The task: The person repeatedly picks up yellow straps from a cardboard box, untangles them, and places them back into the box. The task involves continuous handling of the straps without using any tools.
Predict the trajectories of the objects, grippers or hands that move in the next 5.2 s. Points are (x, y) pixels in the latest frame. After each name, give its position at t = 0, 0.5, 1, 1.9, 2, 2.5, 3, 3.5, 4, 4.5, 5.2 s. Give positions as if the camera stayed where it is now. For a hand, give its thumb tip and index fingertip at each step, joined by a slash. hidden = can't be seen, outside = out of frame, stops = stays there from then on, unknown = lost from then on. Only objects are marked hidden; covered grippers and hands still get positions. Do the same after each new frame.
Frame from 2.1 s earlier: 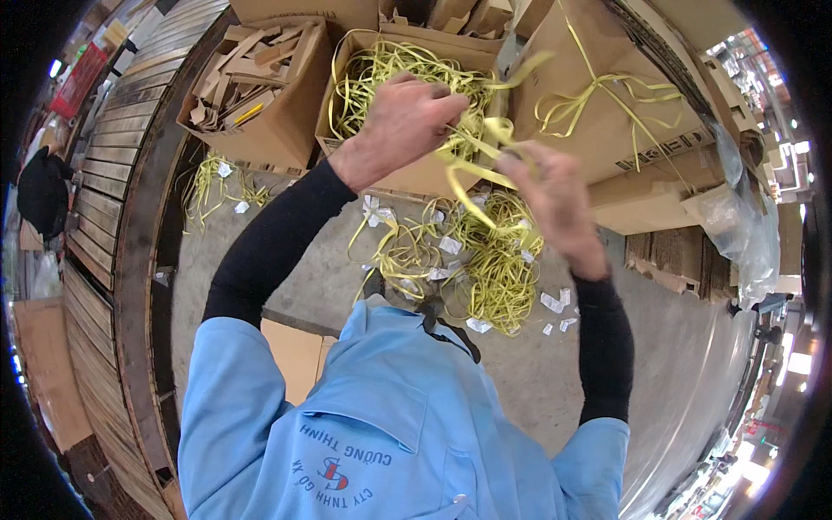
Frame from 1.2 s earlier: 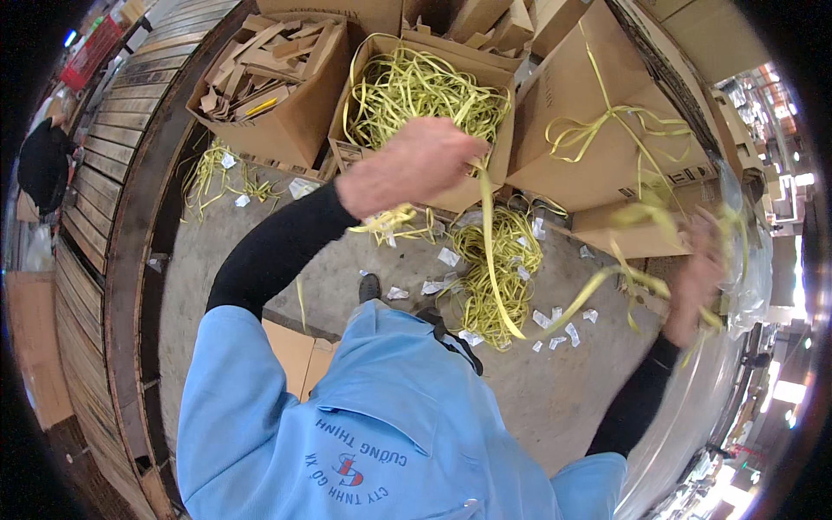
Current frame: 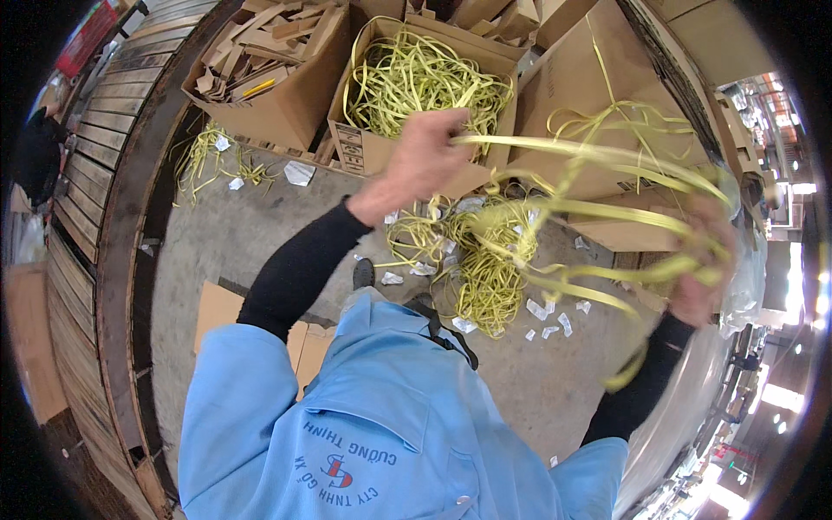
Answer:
bunch of yellow straps: (611, 208) (666, 297) (569, 202) (671, 292) (637, 245) (683, 268) (665, 347) (663, 345) (570, 234) (479, 39) (418, 82)
left hand: (460, 147)/(456, 136) (425, 157)/(426, 151) (562, 172)/(566, 156) (522, 185)/(524, 178) (565, 208)/(565, 201) (426, 159)/(433, 148) (348, 181)/(352, 177) (454, 198)/(472, 187) (573, 167)/(588, 131) outside (359, 73)/(349, 56)
right hand: (694, 241)/(697, 224) (735, 314)/(739, 304) (600, 191)/(601, 170) (691, 277)/(703, 264) (628, 251)/(640, 231) (758, 312)/(758, 295) (734, 386)/(733, 384) (725, 368)/(729, 358) (593, 205)/(589, 166) (512, 1)/outside (468, 125)/(474, 128)

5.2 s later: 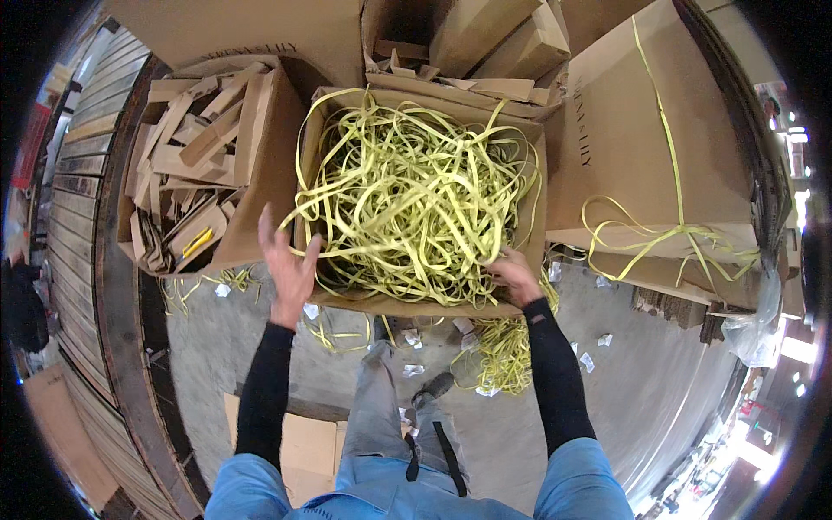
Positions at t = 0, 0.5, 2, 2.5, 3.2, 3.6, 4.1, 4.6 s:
long knotted yellow strap: (341, 338) hidden (360, 348) (406, 431) outside outside (300, 496) (284, 516)
white paper label: hidden hidden (329, 312) (380, 348) outside (338, 492) (424, 442) (388, 470)
tangled pile of yellow straps: (507, 351) (507, 351) (507, 351) (507, 351) (540, 394) (541, 385) (525, 361) (525, 361)
left hand: (316, 235)/(292, 212) (406, 228)/(379, 207) (390, 420)/(375, 413) (340, 415)/(338, 423) (152, 488)/(147, 475) (190, 456)/(194, 447) outside outside
right hand: (486, 259)/(492, 245) (440, 216)/(473, 185) (371, 367)/(373, 363) (463, 444)/(463, 439) (695, 464)/(702, 456) (708, 471)/(717, 467) (573, 488)/(602, 459) (390, 509)/(382, 498)

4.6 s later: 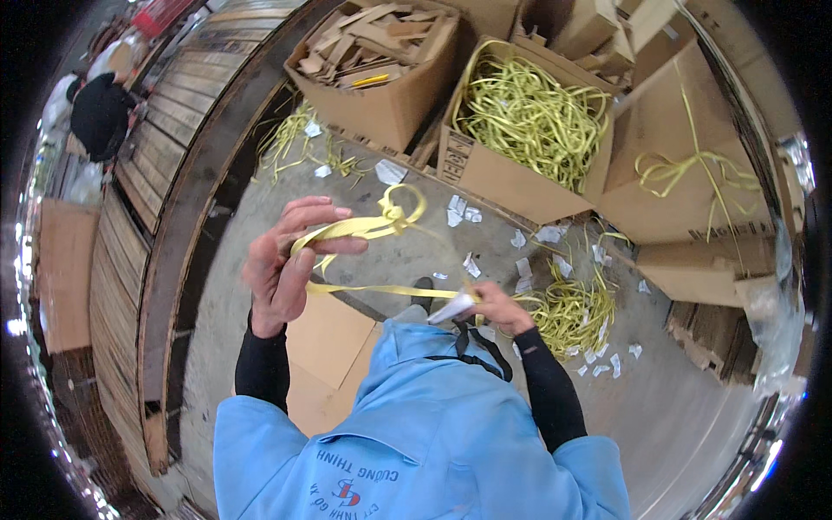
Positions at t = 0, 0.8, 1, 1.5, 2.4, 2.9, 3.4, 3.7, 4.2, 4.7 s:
long knotted yellow strap: (364, 230) (453, 236) (452, 249) (447, 309) (458, 275) (486, 285) (612, 263) (585, 293) (471, 267) (448, 224)
white paper label: (451, 308) (454, 326) (449, 332) (402, 352) hidden hidden hidden hidden hidden hidden
left hand: (308, 251)/(320, 219) (475, 303)/(476, 286) (477, 300)/(471, 289) (446, 322)/(446, 317) (468, 326)/(485, 303) (174, 113)/(173, 109) (221, 148)/(223, 149) (207, 177)/(205, 175) (243, 179)/(234, 167) (299, 229)/(297, 199)
right hand: (459, 312)/(452, 301) (492, 314)/(487, 281) (483, 318)/(478, 313) (495, 343)/(494, 344) (490, 329)/(497, 315) (616, 368)/(623, 361) (769, 347)/(775, 341) (741, 349)/(744, 348) (692, 386)/(700, 385) (730, 345)/(719, 339)

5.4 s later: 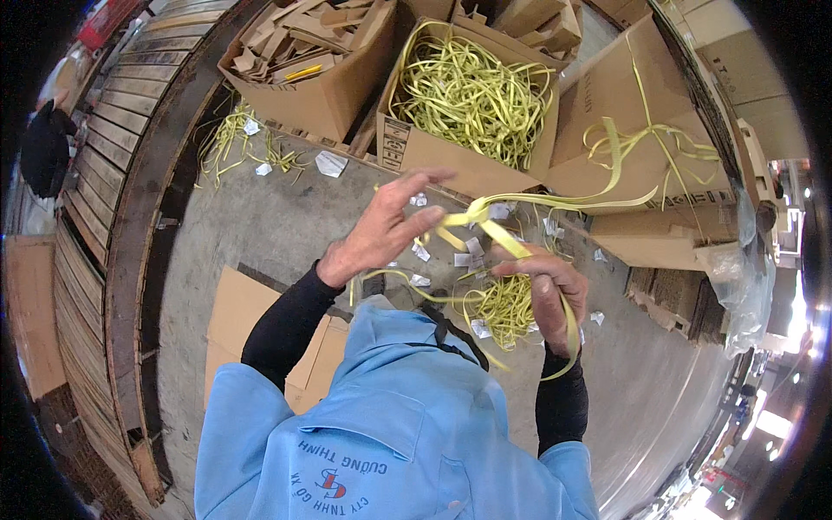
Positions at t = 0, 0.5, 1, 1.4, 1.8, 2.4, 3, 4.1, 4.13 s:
long knotted yellow strap: (484, 214) (420, 234) (418, 252) (408, 291) (412, 315) (411, 347) (412, 358) (422, 364) (422, 364)
left hand: (441, 211)/(452, 187) (392, 241)/(387, 223) (400, 252)/(393, 236) (398, 294)/(400, 277) (402, 313)/(384, 306) (406, 342)/(416, 329) (410, 356)/(420, 345) (421, 364)/(436, 356) (421, 364)/(436, 356)
right hand: (538, 282)/(514, 263) (523, 235)/(535, 194) (412, 272)/(410, 250) (406, 297)/(421, 261) (424, 323)/(417, 315) (422, 348)/(420, 340) (424, 364)/(427, 357) (440, 374)/(438, 362) (439, 374)/(437, 362)

